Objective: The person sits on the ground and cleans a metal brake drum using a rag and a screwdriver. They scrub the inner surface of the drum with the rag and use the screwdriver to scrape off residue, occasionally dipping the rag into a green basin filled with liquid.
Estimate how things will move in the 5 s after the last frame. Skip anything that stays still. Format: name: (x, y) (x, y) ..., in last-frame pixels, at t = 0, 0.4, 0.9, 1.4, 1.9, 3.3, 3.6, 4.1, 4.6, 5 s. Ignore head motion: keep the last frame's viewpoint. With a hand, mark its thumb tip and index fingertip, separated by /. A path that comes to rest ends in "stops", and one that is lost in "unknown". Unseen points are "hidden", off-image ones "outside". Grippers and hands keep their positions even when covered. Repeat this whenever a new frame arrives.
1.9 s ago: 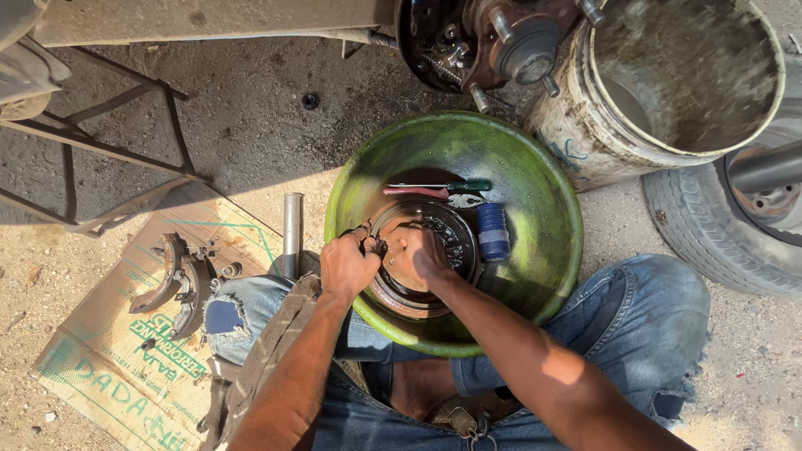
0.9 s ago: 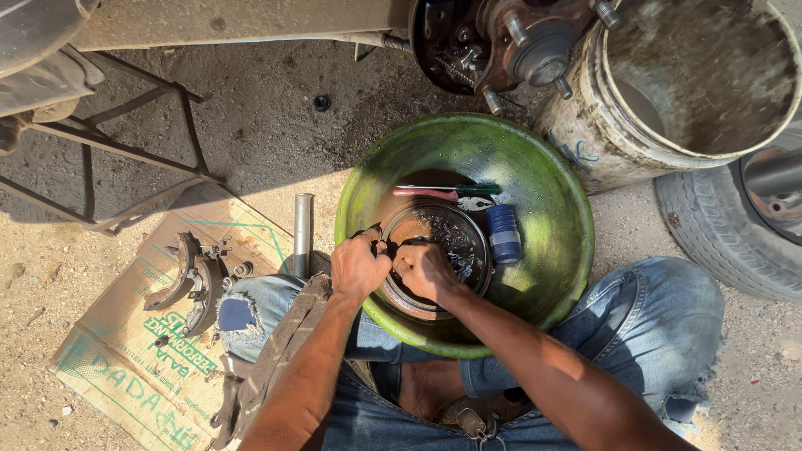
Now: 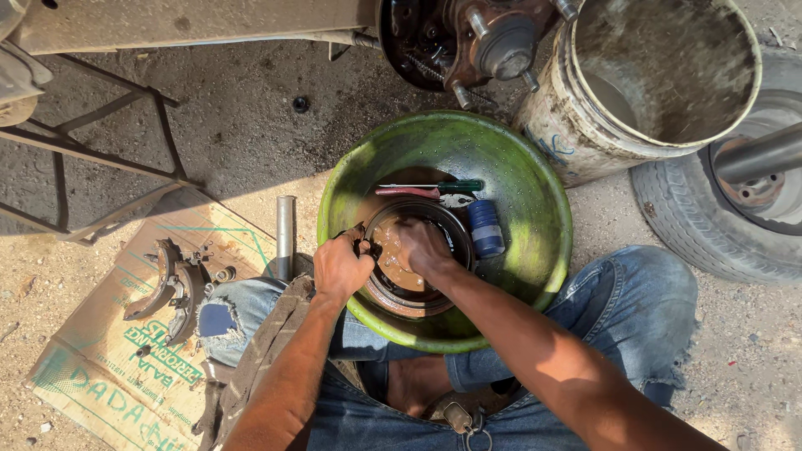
small dark wet rag: (406, 227) (417, 255) (406, 243) (392, 234) (424, 252) (424, 259) (416, 268) (408, 266) (400, 256) (412, 260)
left hand: (361, 260)/(358, 234) (361, 254)/(359, 231) (362, 252)/(356, 232) (362, 256)/(358, 235) (362, 254)/(357, 234) (359, 251)/(360, 241) (359, 237)/(355, 236) (360, 231)/(357, 236) stops
right hand: (417, 240)/(407, 229) (427, 270)/(427, 275) (405, 271)/(393, 265) (383, 248)/(376, 239) (446, 282)/(438, 283) (434, 281)/(421, 275) (405, 305)/(405, 298) (387, 296)/(388, 288) (383, 287)/(386, 283) (394, 285)/(393, 276)

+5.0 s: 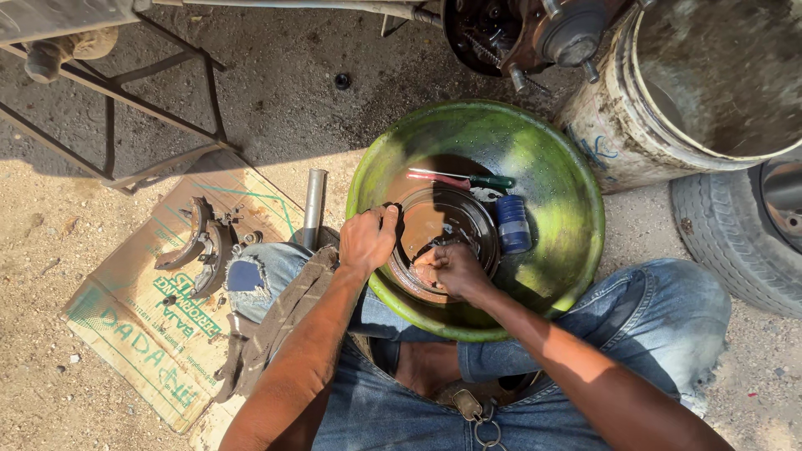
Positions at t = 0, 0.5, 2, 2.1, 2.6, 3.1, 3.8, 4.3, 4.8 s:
small dark wet rag: (435, 247) (438, 220) (426, 231) (434, 249) (423, 240) (434, 249) (447, 259) stops
left hand: (392, 207)/(386, 218) (387, 221)/(385, 218) (394, 204)/(390, 219) (394, 205)/(388, 222) (394, 205)/(389, 218) (387, 235)/(383, 216) (400, 229)/(379, 227) stops
right hand: (414, 269)/(414, 261) (427, 242)/(428, 234) (407, 260)/(405, 257) (407, 267)/(405, 260) (418, 270)/(409, 264) (437, 282)/(427, 273) (456, 281)/(445, 274) (456, 290)/(451, 290) (458, 284)/(448, 281)

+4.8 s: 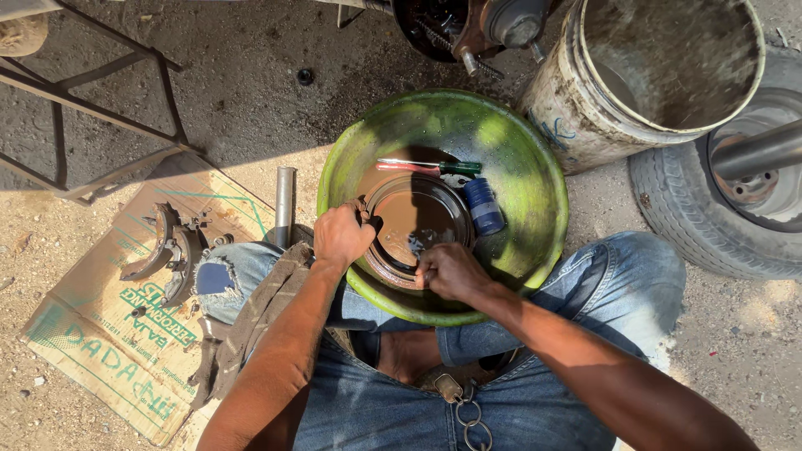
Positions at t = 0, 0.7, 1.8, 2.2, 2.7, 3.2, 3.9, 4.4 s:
round metal brake drum: (416, 232) (416, 235) (429, 232) (415, 228) (418, 225) (416, 226) (415, 228) (436, 235)
small dark wet rag: (422, 246) (446, 250) (439, 253) (435, 242) (449, 236) (442, 241) (452, 244) (447, 247)
left hand: (369, 222)/(361, 209) (380, 237)/(355, 211) (434, 295)/(424, 283) (386, 280)/(391, 271) (415, 281)/(409, 272) (412, 283)/(410, 269) (443, 284)/(438, 273) (412, 290)/(417, 270)
right hand: (437, 272)/(427, 270) (458, 265)/(446, 267) (462, 268)/(453, 271) (458, 259)/(459, 271) (449, 256)/(437, 259) (459, 252)/(452, 255) (467, 242)/(460, 240) (459, 272)/(451, 275)

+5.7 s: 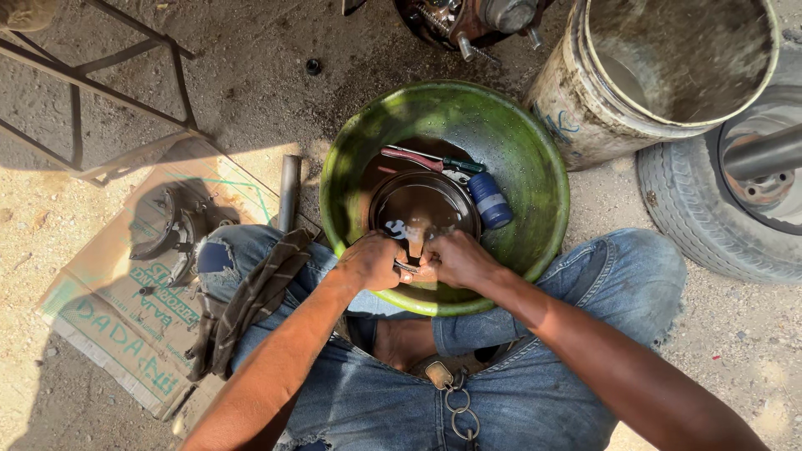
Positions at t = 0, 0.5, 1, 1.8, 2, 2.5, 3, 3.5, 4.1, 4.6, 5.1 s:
small dark wet rag: (432, 237) (429, 235) (426, 234) (428, 237) (438, 237) (437, 238) (466, 227) (429, 223) (407, 230) (390, 221) (404, 228)
left hand: (396, 279)/(398, 264) (402, 277)/(392, 265) (407, 282)/(392, 269) (403, 282)/(395, 272) (411, 281)/(395, 266) (430, 292)/(407, 272) (452, 287)/(438, 276) (385, 272)/(394, 243) (368, 259)/(375, 203) (365, 256)/(360, 244) (375, 259)/(375, 205)
right hand: (435, 261)/(425, 263) (433, 258)/(424, 257) (431, 260)/(424, 260) (447, 257)/(436, 258) (442, 264)/(436, 266) (449, 257)/(440, 256) (469, 236)/(463, 229) (441, 234)/(432, 222) (390, 254)/(393, 247) (398, 242)/(400, 237) (400, 254)/(397, 248)

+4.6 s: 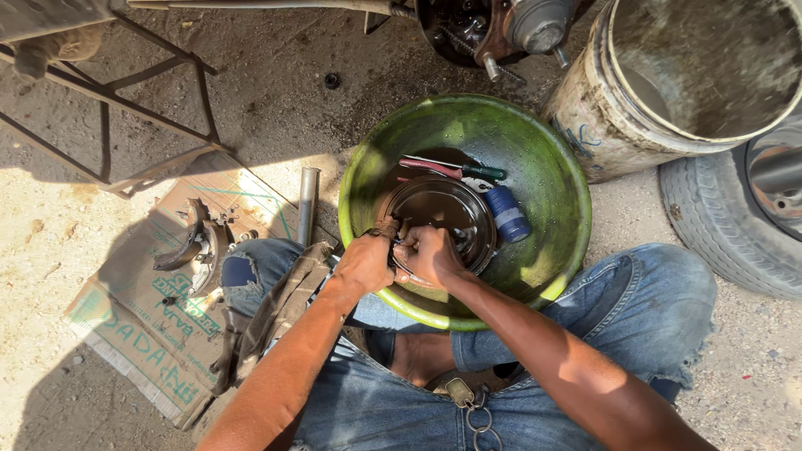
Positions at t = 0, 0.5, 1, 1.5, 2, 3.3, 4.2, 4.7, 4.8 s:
small dark wet rag: (407, 233) (422, 240) (432, 243) (412, 241) (414, 237) (440, 245) (453, 250) (459, 244) (444, 250)
left hand: (383, 270)/(378, 257) (394, 273)/(393, 218) (393, 274)/(389, 223) (397, 274)/(392, 224) (398, 276)/(392, 237) (402, 278)/(398, 235) (387, 272)/(386, 255) (403, 279)/(396, 249) (401, 279)/(399, 251)
right hand: (416, 255)/(417, 250) (419, 267)/(416, 261) (411, 267)/(413, 265) (414, 259)/(418, 262) (401, 261)/(413, 264) (441, 271)/(433, 265) (465, 277)/(452, 269) (475, 270)/(461, 255) (470, 270)/(455, 264)

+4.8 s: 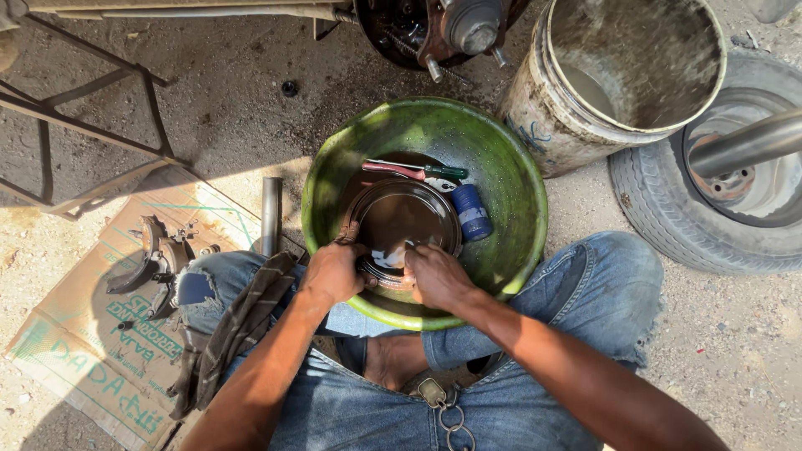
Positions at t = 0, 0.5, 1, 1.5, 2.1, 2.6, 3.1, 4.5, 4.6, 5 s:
small dark wet rag: (411, 249) (435, 244) (433, 243) (413, 254) (442, 236) (428, 248) (427, 255) (434, 252) (453, 237) (450, 242)
left hand: (370, 281)/(367, 253) (361, 274)/(347, 266) (371, 280)/(358, 262) (372, 281)/(365, 253) (365, 279)/(356, 262) (364, 284)/(361, 262) (427, 300)/(413, 275) (404, 299)/(394, 271) (407, 295)/(391, 268) (411, 296)/(393, 274)
right hand: (438, 268)/(423, 262) (446, 269)/(439, 246) (442, 270)/(431, 260) (436, 270)/(428, 272) (447, 266)/(439, 266) (456, 265)/(438, 254) (446, 265)/(440, 263) (449, 268)/(444, 268) (453, 263)/(447, 263) (464, 259)/(451, 254)

